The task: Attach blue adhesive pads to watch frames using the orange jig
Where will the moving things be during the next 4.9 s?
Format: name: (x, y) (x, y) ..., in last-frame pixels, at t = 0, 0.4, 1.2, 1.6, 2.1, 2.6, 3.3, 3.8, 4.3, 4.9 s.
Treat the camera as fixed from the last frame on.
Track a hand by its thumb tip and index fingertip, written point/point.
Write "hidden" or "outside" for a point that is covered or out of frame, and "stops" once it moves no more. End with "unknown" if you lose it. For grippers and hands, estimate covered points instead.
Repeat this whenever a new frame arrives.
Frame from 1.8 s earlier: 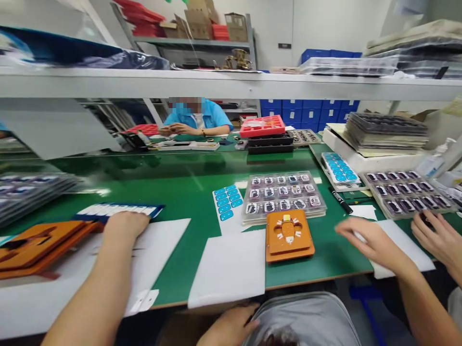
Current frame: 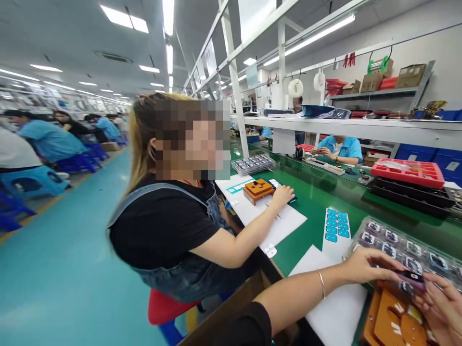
purple watch frame with white film: (411, 277) (410, 281) (384, 248) (382, 244) (379, 240) (378, 240) (347, 207) (332, 195) stops
purple watch frame with white film: hidden hidden hidden hidden hidden hidden (360, 221) (381, 207) stops
left hand: (405, 284)/(407, 272) (406, 285)/(409, 271) (362, 237)/(373, 246) unknown
right hand: (423, 286)/(422, 277) (426, 292)/(426, 282) outside outside unknown

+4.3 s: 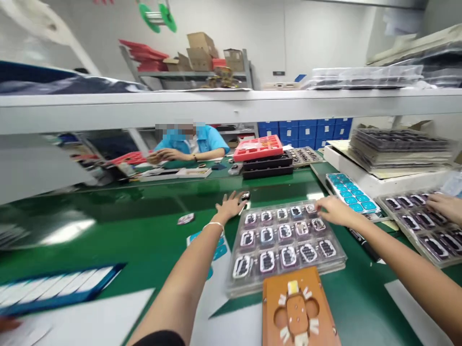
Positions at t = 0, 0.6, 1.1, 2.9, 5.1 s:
purple watch frame with white film: (310, 209) (311, 209) (308, 190) (210, 210) (210, 210)
left hand: (248, 200)/(244, 193) (290, 217)/(295, 212) (302, 233)/(308, 230) (192, 204)/(192, 197) (261, 233)/(250, 209)
right hand: (322, 211)/(316, 212) (317, 221)/(317, 218) (302, 184)/(304, 182) (322, 194)/(320, 195) (313, 183)/(315, 181)

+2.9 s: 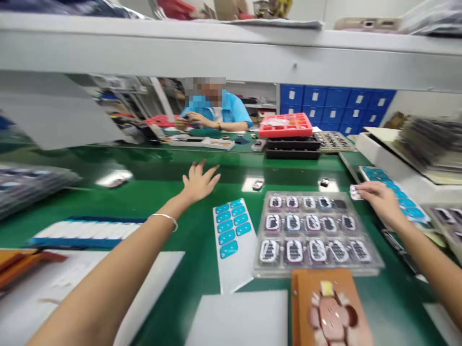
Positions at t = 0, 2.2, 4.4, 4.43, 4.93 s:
clear plastic tray of watch frames: (313, 225) (313, 225) (363, 179) (364, 178) (374, 170)
left hand: (219, 175)/(219, 168) (287, 218)/(275, 191) (277, 206)/(275, 209) (277, 206)/(275, 209) (283, 184)/(286, 189)
right hand: (360, 190)/(355, 191) (343, 175)/(345, 173) (439, 210)/(434, 201) (440, 209)/(436, 201) (452, 208)/(435, 192)

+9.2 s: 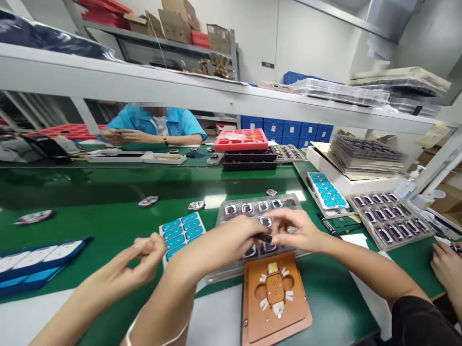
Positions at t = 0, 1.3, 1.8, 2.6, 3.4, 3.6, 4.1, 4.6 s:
right hand: (268, 246)/(259, 224) (312, 154)/(312, 159) (302, 198)/(300, 201) (311, 217)/(308, 219) (309, 220)/(308, 221) (309, 219)/(308, 221) (310, 218)/(308, 221) (308, 220)/(305, 223)

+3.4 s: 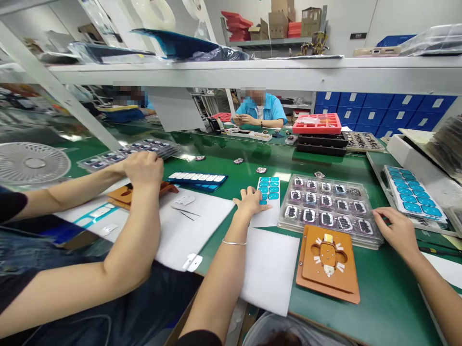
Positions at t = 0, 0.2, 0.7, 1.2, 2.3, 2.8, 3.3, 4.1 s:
blue adhesive pad: hidden hidden hidden (283, 194) (330, 256) (330, 256) (328, 257) (327, 253)
left hand: (270, 206)/(261, 202) (272, 208)/(260, 204) (273, 209)/(262, 203) (281, 202)/(286, 196) (320, 245)/(334, 261) (315, 246)/(332, 264) (318, 249)/(334, 263) (315, 246)/(329, 260)
right hand: (375, 213)/(371, 215) (375, 212)/(372, 214) (376, 212)/(371, 214) (373, 212)/(368, 214) (393, 220)/(373, 209) (376, 224)/(366, 222) (326, 221)/(320, 221) (348, 246)/(343, 245)

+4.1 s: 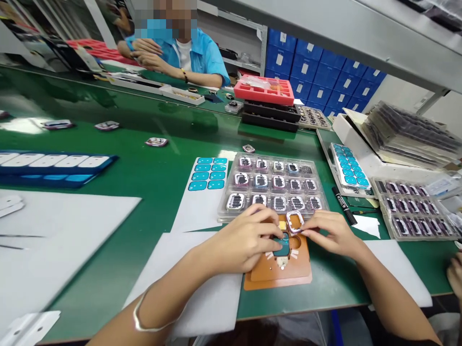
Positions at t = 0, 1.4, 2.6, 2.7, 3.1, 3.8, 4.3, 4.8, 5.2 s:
purple watch frame with white rim: (295, 222) (292, 245) (299, 223) (290, 215) (289, 145) (287, 153) stops
blue adhesive pad: (282, 246) (285, 246) (309, 218) (300, 209) hidden hidden hidden hidden hidden
blue adhesive pad: (197, 185) (197, 185) (197, 185) (197, 185) (197, 185) (197, 185) (196, 188) (287, 248) (286, 245)
left hand: (267, 242)/(284, 253) (294, 273)/(300, 229) (299, 241)/(306, 224) (291, 231)/(300, 213) (207, 183)/(211, 181) (205, 191)/(194, 184) (200, 192)/(191, 188) (273, 238)/(284, 254) (272, 247)/(288, 256)
right hand: (304, 233)/(298, 233) (287, 264)/(293, 236) unknown

